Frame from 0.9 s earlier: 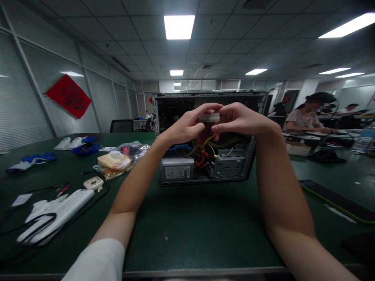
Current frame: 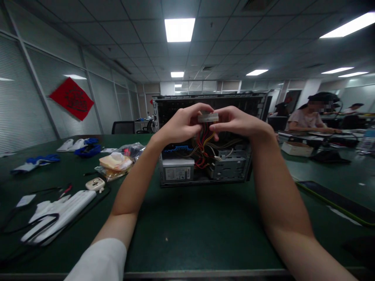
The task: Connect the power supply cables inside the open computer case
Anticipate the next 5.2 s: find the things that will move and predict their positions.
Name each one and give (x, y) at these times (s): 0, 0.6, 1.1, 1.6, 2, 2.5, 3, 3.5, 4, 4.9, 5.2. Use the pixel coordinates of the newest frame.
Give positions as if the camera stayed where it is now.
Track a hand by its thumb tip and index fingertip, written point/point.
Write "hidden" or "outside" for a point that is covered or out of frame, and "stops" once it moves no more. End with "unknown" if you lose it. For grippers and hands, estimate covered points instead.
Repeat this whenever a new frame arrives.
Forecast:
left hand: (202, 130)/(214, 116) (210, 135)/(216, 117) (212, 134)/(219, 117) (211, 132)/(211, 128) (212, 136)/(209, 136) (211, 133)/(215, 132) (207, 133)/(211, 133) (214, 134)/(212, 133) (210, 132)/(207, 132) (211, 134)/(206, 137) (214, 137)/(214, 137)
right hand: (209, 132)/(205, 130) (213, 133)/(209, 130) (215, 135)/(211, 131) (214, 134)/(213, 134) (213, 135)/(214, 135) (213, 132)/(216, 131) (212, 133)/(216, 132) (213, 133)/(216, 132) (213, 134)/(214, 133) (213, 135)/(216, 134) (216, 138)/(215, 135)

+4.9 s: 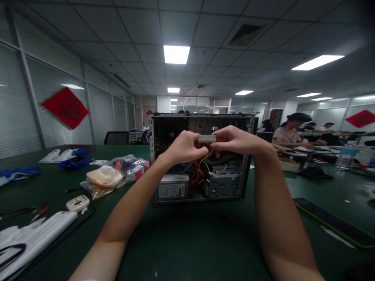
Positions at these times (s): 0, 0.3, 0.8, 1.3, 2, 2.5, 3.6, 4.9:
left hand: (206, 151)/(202, 153) (209, 154)/(210, 154) (205, 156)/(205, 157) (206, 155)/(208, 156) (212, 153)/(213, 152) (206, 150)/(209, 150) (212, 156)/(212, 154) (214, 155)/(202, 155)

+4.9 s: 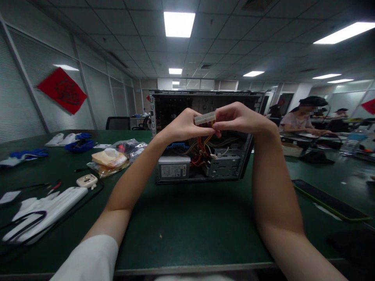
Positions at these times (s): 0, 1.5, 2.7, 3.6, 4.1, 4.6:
white power connector with multicolored wires: (205, 119) (198, 116) (169, 136) hidden hidden hidden
left hand: (217, 134)/(204, 136) (207, 128)/(198, 130) (147, 71)/(156, 98) (153, 133)/(158, 134) (151, 129)/(155, 132) (150, 129)/(154, 131)
right hand: (211, 130)/(212, 131) (203, 129)/(205, 128) (174, 137)/(178, 137) (171, 134)/(174, 136) stops

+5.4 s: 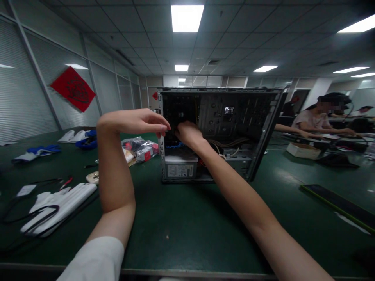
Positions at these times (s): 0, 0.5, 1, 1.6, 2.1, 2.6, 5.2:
left hand: (167, 131)/(170, 132) (168, 133)/(171, 133) (177, 130)/(181, 132) (188, 147)/(189, 147) (214, 143)/(203, 139) (232, 128)/(210, 135) (220, 145)/(238, 124)
right hand: (177, 131)/(179, 132) (175, 130)/(177, 133) (174, 124)/(176, 130) (199, 120)/(207, 131) (203, 111)/(199, 120) (200, 131)/(197, 144) unknown

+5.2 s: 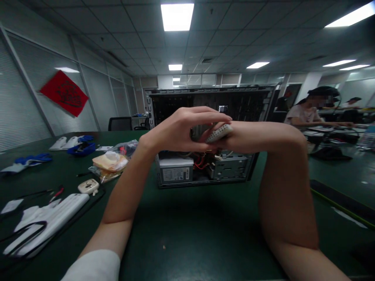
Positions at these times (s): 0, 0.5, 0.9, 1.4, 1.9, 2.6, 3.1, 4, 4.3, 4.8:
white power connector with multicolored wires: (218, 133) (215, 122) (218, 124) (221, 126) (221, 126) (220, 124) (216, 119) (215, 128) (212, 125) (196, 115)
left hand: (213, 149)/(230, 126) (208, 134)/(207, 128) (209, 138)/(216, 132) (207, 139)/(219, 129) (206, 140)/(219, 131) (206, 138)/(219, 130) (204, 135)/(206, 133) (207, 149)/(208, 147) (206, 145)/(208, 143) (188, 122)/(189, 117)

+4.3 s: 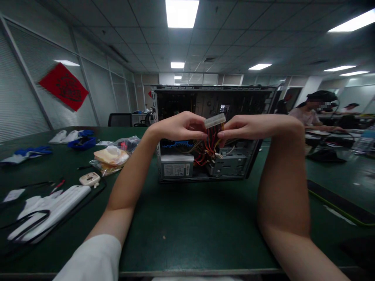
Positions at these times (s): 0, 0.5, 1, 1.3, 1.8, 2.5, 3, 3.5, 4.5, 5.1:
white power connector with multicolored wires: (215, 122) (200, 112) (179, 108) (172, 126) (170, 130) hidden hidden hidden hidden hidden
left hand: (208, 141)/(211, 139) (192, 117)/(193, 113) (173, 114)/(165, 118) (160, 121)/(155, 121) (164, 124)/(161, 124) (162, 126)/(169, 124) (170, 127)/(172, 124) (174, 128)/(174, 124) (182, 142)/(186, 140) (188, 147)/(189, 145)
right hand: (216, 141)/(217, 149) (197, 130)/(201, 138) (184, 119)/(189, 126) (179, 130)/(182, 134) (174, 131)/(177, 131) (172, 129)/(173, 129) (172, 128)/(171, 129) (170, 128)/(170, 128) (192, 118)/(191, 119) (186, 119)/(190, 127)

